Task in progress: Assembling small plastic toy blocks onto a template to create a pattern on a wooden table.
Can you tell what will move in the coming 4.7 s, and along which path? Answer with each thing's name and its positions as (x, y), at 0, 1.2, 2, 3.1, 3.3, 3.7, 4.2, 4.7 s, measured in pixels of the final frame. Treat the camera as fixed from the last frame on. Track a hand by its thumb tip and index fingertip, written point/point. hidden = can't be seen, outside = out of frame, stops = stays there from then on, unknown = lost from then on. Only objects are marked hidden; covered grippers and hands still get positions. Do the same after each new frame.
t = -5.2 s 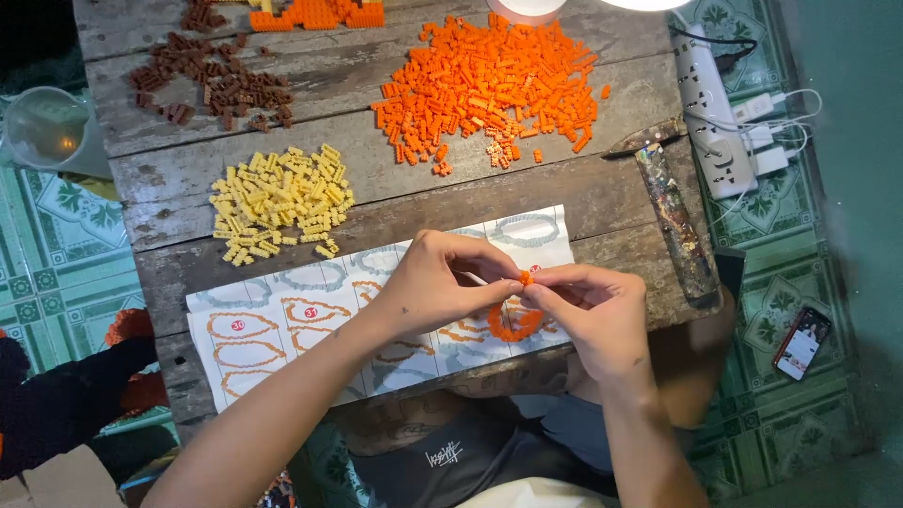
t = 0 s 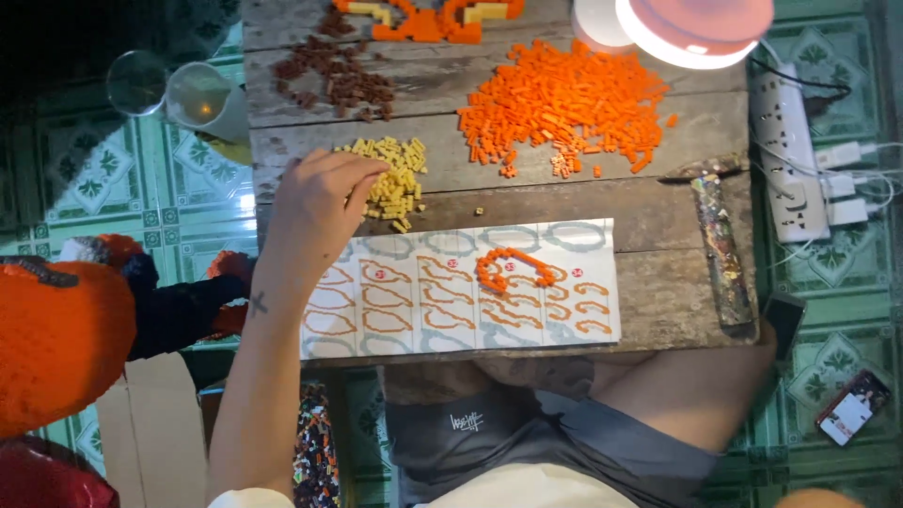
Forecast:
tiny yellow block: (478, 210) (478, 210) hidden (528, 150) (515, 158) stops
left hand: (381, 175)/(396, 169) (386, 177)/(389, 171) (532, 232)/(533, 217) (499, 182)/(506, 171) (502, 173)/(502, 158) (508, 175)/(496, 164) stops

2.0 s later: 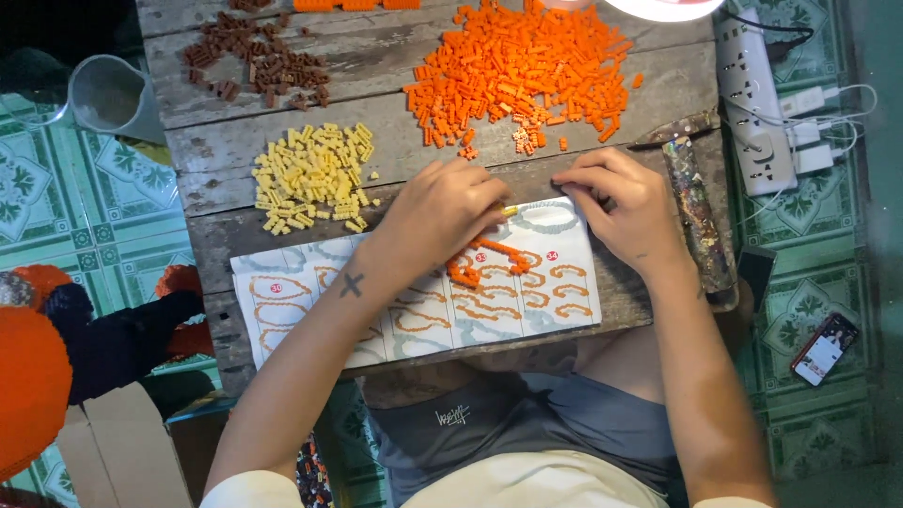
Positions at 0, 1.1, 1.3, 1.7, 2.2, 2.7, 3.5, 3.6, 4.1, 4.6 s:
tiny yellow block: hidden (488, 129) (475, 139) (472, 144) (473, 147) (475, 146) (474, 145) (473, 145) (472, 144) hidden
left hand: (502, 218)/(501, 202) (459, 169)/(465, 156) (461, 159)/(460, 141) (468, 160)/(454, 149) (471, 162)/(456, 155) (472, 162)/(458, 155) (470, 160)/(460, 151) (471, 159)/(460, 151) (470, 159)/(460, 152) (460, 151)/(454, 135)
right hand: (567, 181)/(559, 177) (496, 142)/(485, 127) (484, 146)/(482, 131) (480, 155)/(479, 140) (478, 158)/(477, 143) (478, 159)/(479, 145) (480, 155)/(480, 142) (480, 156)/(480, 142) (475, 156)/(476, 144) (476, 152)/(470, 147)

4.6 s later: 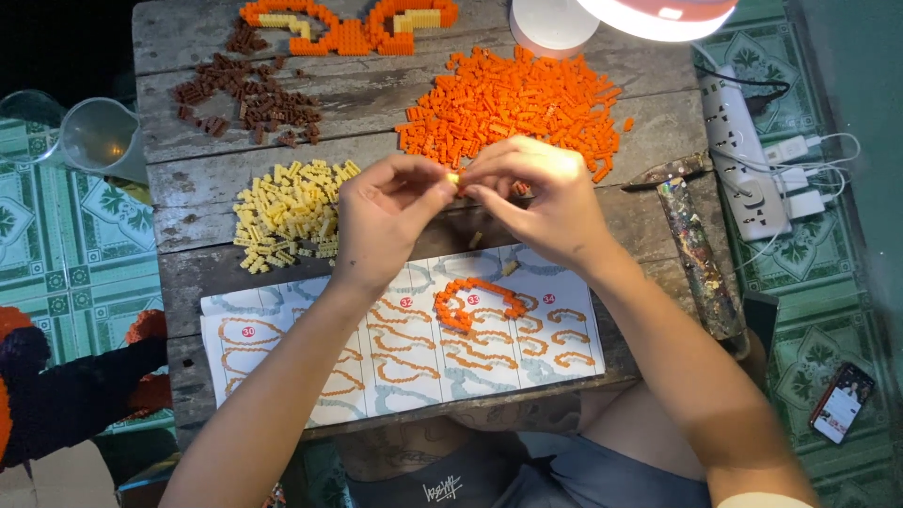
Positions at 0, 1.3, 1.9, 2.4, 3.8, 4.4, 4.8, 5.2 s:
short yellow block: (476, 238) hidden (467, 179) stops
right hand: (470, 187)/(463, 182) (478, 205)/(472, 202) (479, 179)/(470, 171) (474, 180)/(468, 174) (477, 180)/(472, 172) (477, 183)/(473, 173) (475, 186)/(473, 178) (504, 248)/(494, 240)

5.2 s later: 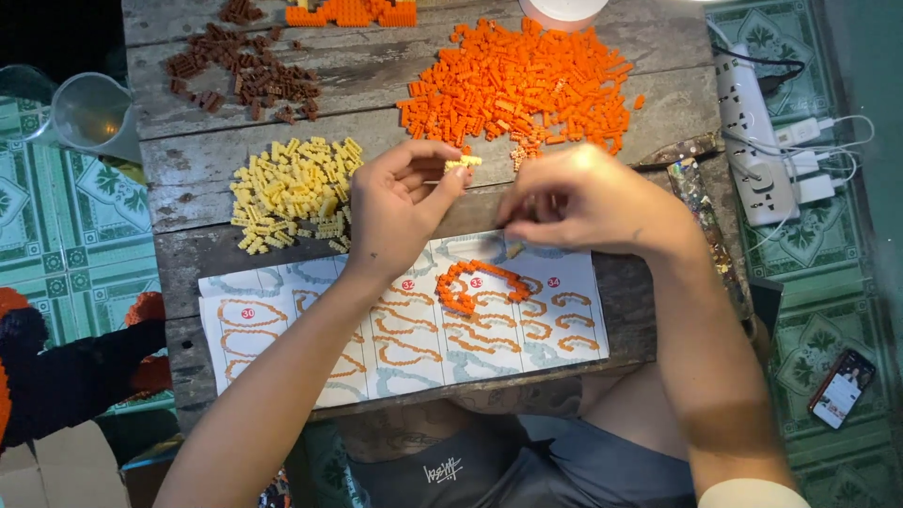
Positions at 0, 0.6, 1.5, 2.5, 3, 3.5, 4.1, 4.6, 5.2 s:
small yellow block strip: (461, 164) (486, 205) (490, 202) (534, 263) (541, 260) (480, 285) stops
short yellow block: (514, 250) (506, 205) (502, 202) hidden hidden hidden hidden hidden hidden
left hand: (462, 173)/(462, 156) (478, 209)/(479, 205) (477, 211)/(480, 204) (473, 204)/(471, 203) (470, 294)/(448, 284) (468, 307)/(461, 281) (469, 307)/(449, 286) (470, 306)/(467, 292) (471, 309)/(464, 298)
right hand: (510, 230)/(499, 221) (519, 207)/(516, 202) (511, 209)/(509, 206) (560, 277)/(552, 265) (561, 278)/(558, 264) (507, 295)/(501, 288) stops

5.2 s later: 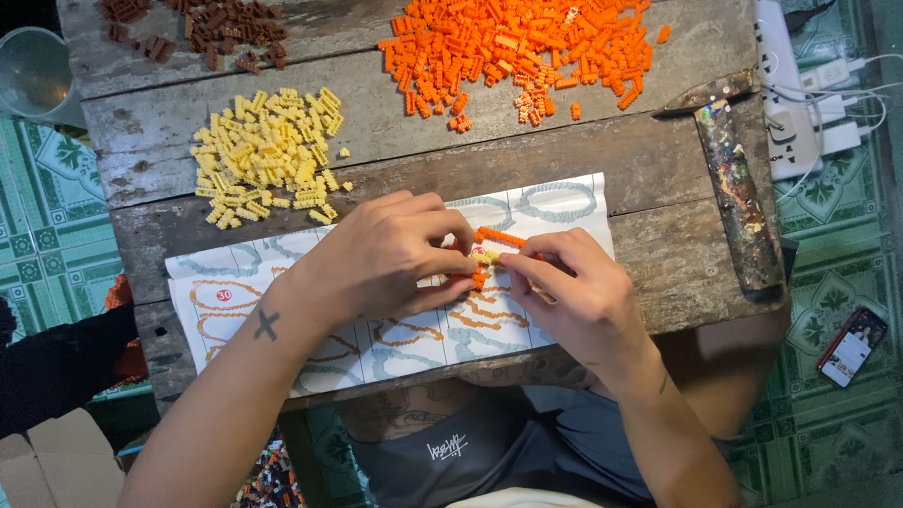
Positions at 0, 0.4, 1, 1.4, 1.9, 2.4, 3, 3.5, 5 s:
orange block loop: (488, 254) (489, 254) (490, 255) (494, 254) (507, 254) (503, 249) (495, 256) (502, 256) (533, 256)
large orange and yellow block model: outside outside outside outside outside outside outside outside (457, 258)
small yellow block strip: (488, 258) (497, 260) (498, 259) (506, 260) hidden hidden (508, 258) (513, 256) (545, 256)
left hand: (476, 282)/(467, 271) (473, 284)/(465, 272) (474, 282)/(470, 270) (493, 284)/(485, 267) (515, 280)/(518, 263) (519, 276)/(516, 262) (440, 168)/(463, 141) outside (517, 298)/(504, 238)
right hand: (514, 263)/(507, 258) (527, 272)/(521, 258) (523, 271)/(522, 266) (523, 270)/(517, 261) (532, 272)/(533, 258) (533, 270)/(539, 260) (537, 266)/(536, 256) (543, 271)/(541, 259) (584, 253)/(585, 246)

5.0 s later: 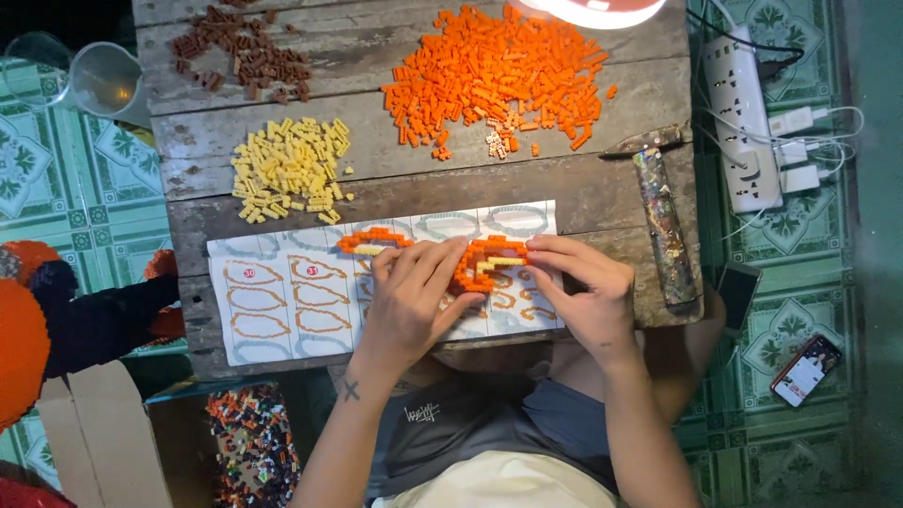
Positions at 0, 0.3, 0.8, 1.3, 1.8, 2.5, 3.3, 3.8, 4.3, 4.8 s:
paint-speckled hammer: (663, 214) (663, 214) (663, 214) (663, 214) (657, 214) (613, 290) (591, 305) (590, 303) (574, 293) (569, 289)
right hand: (529, 263)/(528, 257) (530, 263)/(526, 257) (533, 264)/(528, 259) (533, 265)/(527, 257) (642, 252)/(677, 209) (613, 337)/(638, 275) (599, 354)/(611, 312) (596, 355)/(609, 309) (585, 351)/(597, 304) (585, 353)/(587, 309)

